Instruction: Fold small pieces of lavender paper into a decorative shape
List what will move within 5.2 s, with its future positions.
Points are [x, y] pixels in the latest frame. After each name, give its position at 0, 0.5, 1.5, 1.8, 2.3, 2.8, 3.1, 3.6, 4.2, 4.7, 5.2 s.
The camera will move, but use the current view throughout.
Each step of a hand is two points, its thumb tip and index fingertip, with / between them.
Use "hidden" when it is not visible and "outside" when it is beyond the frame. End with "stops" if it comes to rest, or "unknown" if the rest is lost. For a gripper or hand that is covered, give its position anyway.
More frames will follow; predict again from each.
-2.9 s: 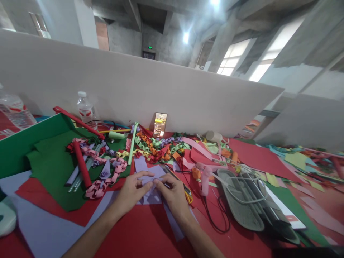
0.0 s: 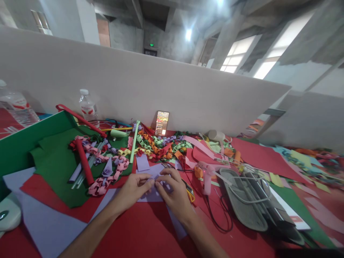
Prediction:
left hand: [157, 181]/[159, 184] [158, 182]/[160, 179] [158, 182]/[158, 179] [156, 181]/[155, 175] [156, 178]/[153, 172] [154, 176]/[155, 176] [156, 176]/[159, 172] [156, 176]/[157, 182] [158, 180]/[160, 188] [155, 175]/[155, 187] [155, 176]/[156, 189]
right hand: [159, 182]/[156, 183] [159, 178]/[161, 176] [156, 179]/[157, 182] [157, 179]/[155, 185] [157, 177]/[156, 185] [162, 176]/[161, 179] [158, 182]/[155, 174] [159, 181]/[156, 181] [159, 178]/[162, 171] [154, 182]/[157, 173] [155, 181]/[156, 176]

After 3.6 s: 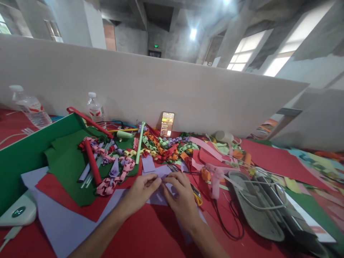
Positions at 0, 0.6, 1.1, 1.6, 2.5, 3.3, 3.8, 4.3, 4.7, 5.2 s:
small folded lavender paper piece: [162, 180] [164, 181] [162, 182] [162, 181] [159, 176] [159, 180] [159, 180] [159, 180] [159, 174] [156, 162]
left hand: [162, 179]/[163, 184] [165, 183]/[166, 190] [161, 177]/[161, 190] [161, 178]/[162, 191] [157, 172]/[156, 171] [158, 177]/[158, 174] [159, 178]/[159, 176] [163, 185]/[160, 175] [164, 178]/[161, 169] [159, 162]/[157, 159]
right hand: [164, 184]/[162, 183] [165, 180]/[168, 173] [160, 184]/[162, 175] [161, 183]/[162, 178] [170, 182]/[165, 176] [161, 188]/[158, 188] [164, 181]/[163, 186] [164, 178]/[164, 180] [164, 172]/[164, 176] [160, 158]/[160, 162]

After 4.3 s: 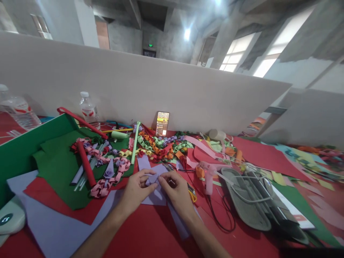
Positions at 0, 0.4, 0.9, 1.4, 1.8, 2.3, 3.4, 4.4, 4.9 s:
small folded lavender paper piece: [155, 179] [155, 173] [151, 161] [154, 157] [153, 157] [152, 155] [155, 159] [159, 207] [159, 204]
left hand: [159, 184]/[156, 174] [160, 177]/[156, 168] [155, 161]/[153, 159] [156, 154]/[156, 155] [158, 157]/[156, 154] [155, 155]/[155, 153] [155, 157]/[155, 153] [158, 207]/[163, 195] [155, 201]/[159, 191]
right hand: [160, 176]/[159, 179] [159, 171]/[160, 174] [155, 157]/[156, 161] [157, 155]/[157, 157] [158, 153]/[158, 156] [157, 155]/[157, 159] [160, 157]/[161, 155] [163, 209]/[163, 207] [166, 205]/[167, 196]

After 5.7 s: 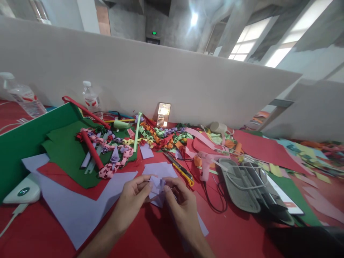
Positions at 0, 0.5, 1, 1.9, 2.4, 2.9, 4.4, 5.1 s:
left hand: [155, 181]/[158, 176] [160, 189]/[162, 179] [157, 182]/[159, 178] [157, 184]/[161, 180] [159, 184]/[161, 179] [157, 186]/[160, 178] [155, 182]/[156, 176] [158, 188]/[156, 180]
right hand: [165, 187]/[162, 181] [169, 184]/[170, 181] [165, 188]/[162, 182] [167, 185]/[163, 183] [168, 185]/[164, 184] [169, 185]/[167, 181] [165, 189]/[162, 176] [162, 186]/[160, 193]

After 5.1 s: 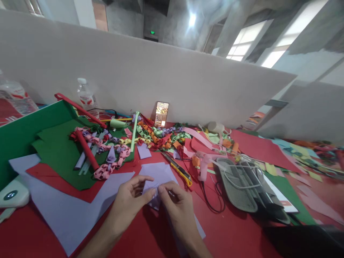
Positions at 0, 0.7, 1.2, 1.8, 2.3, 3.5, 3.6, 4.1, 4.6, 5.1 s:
small folded lavender paper piece: [154, 191] [153, 192] [154, 191] [155, 186] [155, 184] [156, 187] [157, 186] [158, 184] [157, 188] [155, 191]
left hand: [155, 189]/[154, 181] [155, 189]/[152, 177] [156, 190]/[153, 177] [153, 181]/[155, 177] [154, 183]/[158, 178] [154, 181]/[154, 178] [154, 182]/[154, 178] [156, 183]/[158, 180] [156, 183]/[157, 182] [157, 187]/[155, 185]
right hand: [159, 187]/[157, 194] [158, 188]/[156, 193] [159, 187]/[158, 199] [162, 187]/[163, 183] [159, 192]/[156, 183] [155, 195]/[154, 191] [156, 194]/[154, 194] [160, 189]/[162, 194] [167, 181]/[162, 177] [157, 186]/[159, 190]

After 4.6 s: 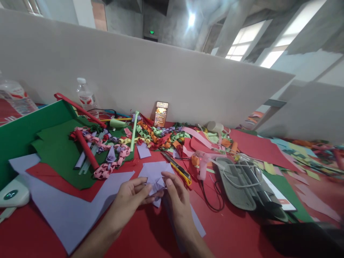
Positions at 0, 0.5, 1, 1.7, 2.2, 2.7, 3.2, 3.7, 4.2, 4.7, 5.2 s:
left hand: [156, 182]/[157, 180] [157, 186]/[155, 183] [155, 185]/[153, 188] [155, 188]/[153, 180] [154, 192]/[157, 185] [150, 192]/[154, 185] [149, 183]/[151, 186] [152, 185]/[152, 180] [150, 179]/[148, 179] [148, 176]/[145, 176] [154, 186]/[153, 192]
right hand: [167, 180]/[162, 176] [157, 184]/[159, 189] [154, 186]/[156, 191] [157, 185]/[159, 197] [159, 183]/[158, 192] [159, 184]/[157, 194] [155, 187]/[158, 196] [155, 187]/[160, 200] [158, 188]/[161, 178] [158, 191]/[155, 191] [158, 189]/[154, 191]

